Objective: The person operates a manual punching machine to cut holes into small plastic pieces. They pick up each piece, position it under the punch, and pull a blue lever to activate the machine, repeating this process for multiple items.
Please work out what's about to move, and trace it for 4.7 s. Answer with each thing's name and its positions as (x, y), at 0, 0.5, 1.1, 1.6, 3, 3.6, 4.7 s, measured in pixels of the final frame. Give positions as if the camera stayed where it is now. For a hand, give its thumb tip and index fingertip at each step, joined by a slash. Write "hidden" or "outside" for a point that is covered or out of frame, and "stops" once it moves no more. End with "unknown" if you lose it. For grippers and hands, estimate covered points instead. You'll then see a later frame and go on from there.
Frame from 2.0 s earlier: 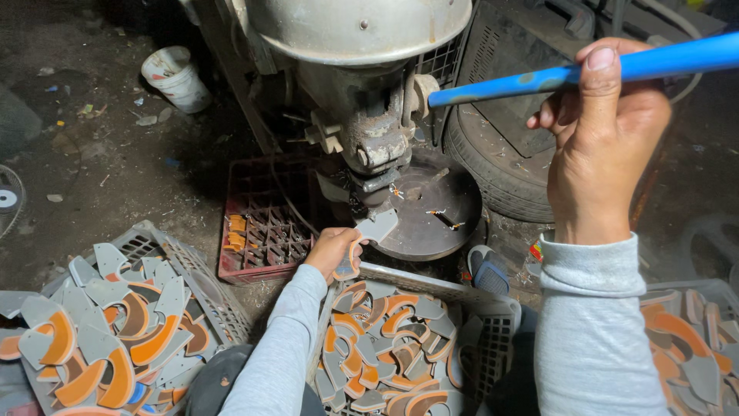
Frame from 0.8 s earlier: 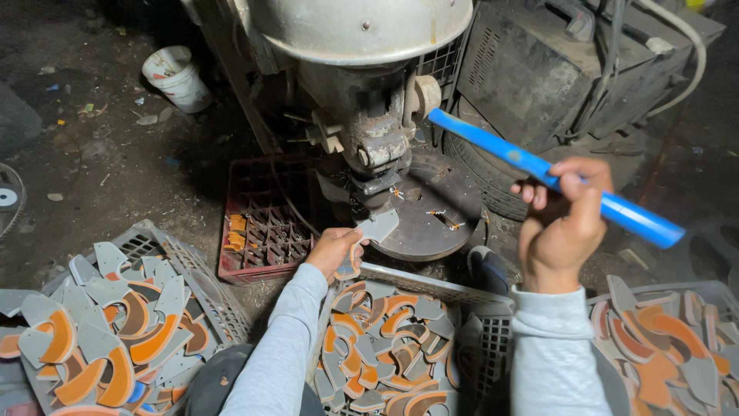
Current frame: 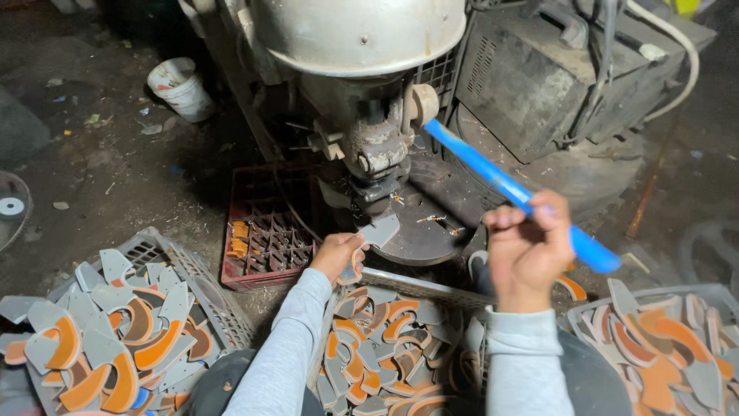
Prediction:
blue lever handle: (520, 194) (571, 46) (584, 101) (583, 117) (584, 51) (575, 155) (615, 113)
curved grey and orange plastic piece: (366, 242) (363, 234) (361, 235) (362, 234) (364, 240) hidden (140, 277)
left hand: (362, 235)/(366, 248) (358, 227)/(362, 241) (357, 227)/(362, 240) (358, 226)/(362, 240) (362, 236)/(363, 249) (166, 285)/(149, 289) (388, 291)/(388, 293)
right hand: (546, 208)/(538, 201) (593, 19)/(571, 38) (591, 90)/(574, 96) (587, 111)/(575, 113) (584, 44)/(568, 42) (576, 151)/(567, 142) (590, 105)/(586, 98)

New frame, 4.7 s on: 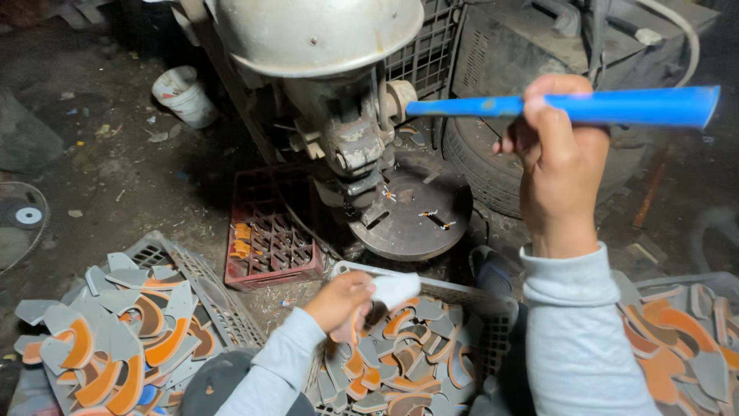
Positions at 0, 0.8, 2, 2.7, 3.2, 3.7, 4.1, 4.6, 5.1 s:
blue lever handle: (562, 107) (516, 37) (530, 138) (468, 197) (540, 136) (541, 111) (535, 120) (535, 158) (471, 196)
curved grey and orange plastic piece: (379, 296) (338, 253) (338, 253) (341, 254) (341, 253) (353, 242) stops
left hand: (374, 291)/(376, 293) (336, 247)/(344, 248) (335, 247)/(343, 248) (341, 247)/(343, 256) (340, 247)/(341, 258) (348, 240)/(349, 249) (350, 240)/(352, 248) stops
right hand: (537, 101)/(535, 94) (505, 21)/(504, 32) (535, 130)/(522, 134) (496, 221)/(487, 214) (546, 132)/(529, 139) (536, 94)/(525, 106) (536, 113)/(525, 119) (543, 148)/(527, 153) (498, 217)/(490, 208)

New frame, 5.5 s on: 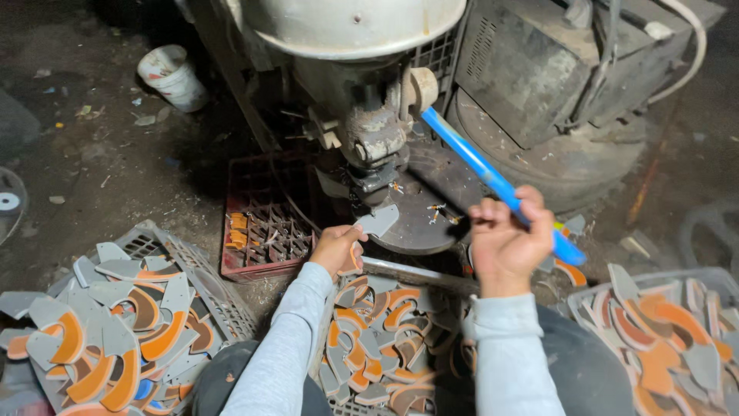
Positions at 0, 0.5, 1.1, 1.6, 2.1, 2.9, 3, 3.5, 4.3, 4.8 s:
blue lever handle: (502, 186) (595, 71) (594, 88) (591, 93) (591, 96) (488, 192) (473, 190) (606, 67) (588, 153) (580, 159)
left hand: (361, 228)/(366, 242) (360, 227)/(364, 240) (358, 221)/(362, 236) (357, 220)/(362, 236) (357, 220)/(361, 235) (357, 219)/(360, 235) (358, 218)/(359, 232) (355, 224)/(355, 241) (316, 295)/(318, 295) (414, 394)/(422, 371)
right hand: (532, 203)/(522, 194) (602, 53)/(581, 63) (597, 71)/(582, 80) (595, 79)/(583, 85) (595, 86)/(584, 90) (514, 218)/(510, 207) (499, 220)/(497, 210) (601, 56)/(584, 63) (583, 144)/(579, 146) (574, 153)/(572, 147)

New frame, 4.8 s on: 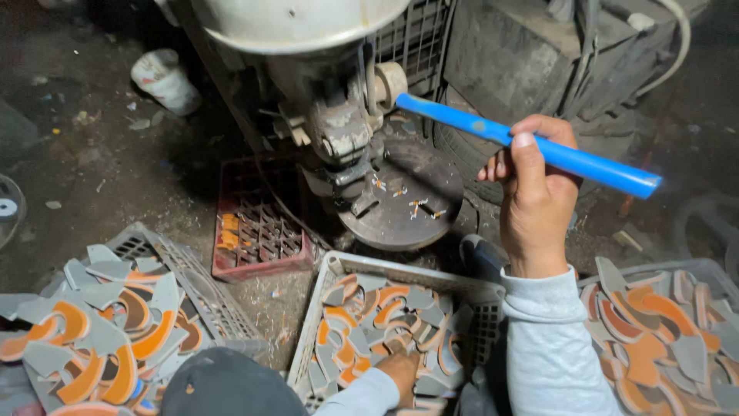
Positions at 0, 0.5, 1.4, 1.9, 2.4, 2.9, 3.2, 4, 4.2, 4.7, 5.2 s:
blue lever handle: (528, 143) (522, 139) (528, 85) (527, 93) (526, 94) (516, 158) (471, 184) (523, 145) (533, 41) (529, 84) (524, 93)
curved grey and brown plastic piece: hidden (344, 257) (328, 242) (328, 243) (328, 243) (329, 243) (330, 245) (330, 243) (334, 240) (348, 234) (347, 231)
left hand: (406, 387)/(414, 364) (344, 256)/(350, 257) (324, 238)/(332, 240) (323, 238)/(332, 239) (323, 238)/(333, 239) (325, 238)/(334, 244) (326, 240)/(332, 249) (326, 241)/(333, 251) (330, 237)/(335, 245) (342, 231)/(349, 239) (341, 230)/(349, 237)
right hand: (520, 137)/(519, 131) (517, 130)/(516, 122) (522, 77)/(520, 79) (524, 81)/(521, 87) (524, 86)/(521, 90) (525, 158)/(519, 149) (497, 201)/(493, 195) (530, 146)/(519, 140) (529, 23)/(512, 38) (529, 72)/(521, 79) (526, 87)/(518, 91)

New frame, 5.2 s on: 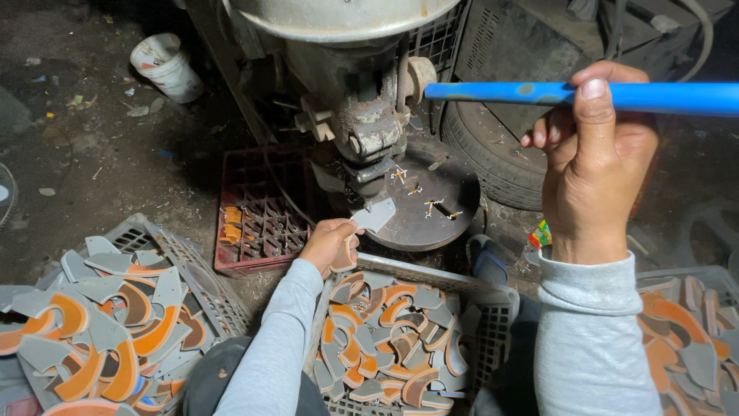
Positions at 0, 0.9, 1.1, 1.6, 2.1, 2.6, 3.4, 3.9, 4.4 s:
blue lever handle: (587, 95) (582, 107) (581, 109) (506, 181) (483, 179) (594, 47) (594, 87) (592, 118) (492, 184)
right hand: (593, 89)/(577, 92) (591, 107)/(578, 108) (595, 109)/(579, 110) (535, 203)/(527, 194) (510, 203)/(506, 194) (599, 29)/(582, 36) (586, 85)/(578, 78) (583, 114)/(575, 109) (513, 205)/(512, 195)

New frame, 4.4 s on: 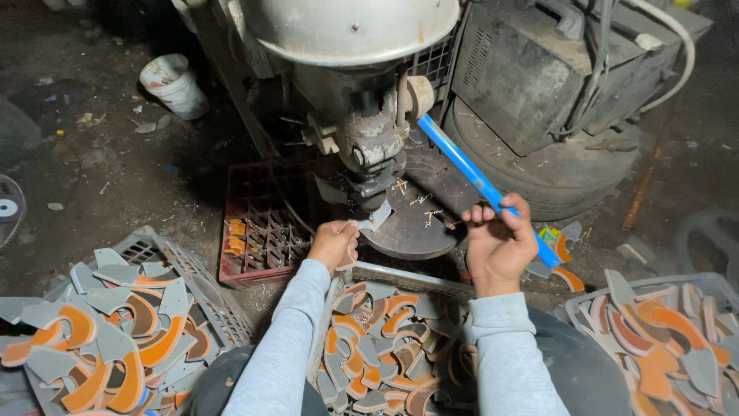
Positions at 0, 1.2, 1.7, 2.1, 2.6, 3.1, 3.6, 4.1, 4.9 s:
blue lever handle: (488, 192) (564, 51) (594, 81) (593, 103) (594, 108) (600, 58) (590, 54) (588, 71) (588, 89)
curved grey and brown plastic piece: (359, 226) (167, 293) (90, 342) stops
curved grey and bright orange plastic piece: hidden hidden hidden hidden (389, 279) (354, 249) (345, 248) stops
left hand: (357, 221)/(358, 233) (162, 299)/(163, 297) (375, 353)/(381, 343) (363, 338)/(370, 330) (390, 287)/(392, 286) (355, 243)/(360, 248) (347, 242)/(353, 243) stops
right hand: (510, 212)/(509, 202) (570, 38)/(556, 44) (567, 77)/(563, 71) (559, 104)/(555, 99) (565, 101)/(565, 95) (563, 51)/(561, 48) (552, 54)/(550, 51) (555, 69)/(555, 68) (554, 88)/(557, 79)

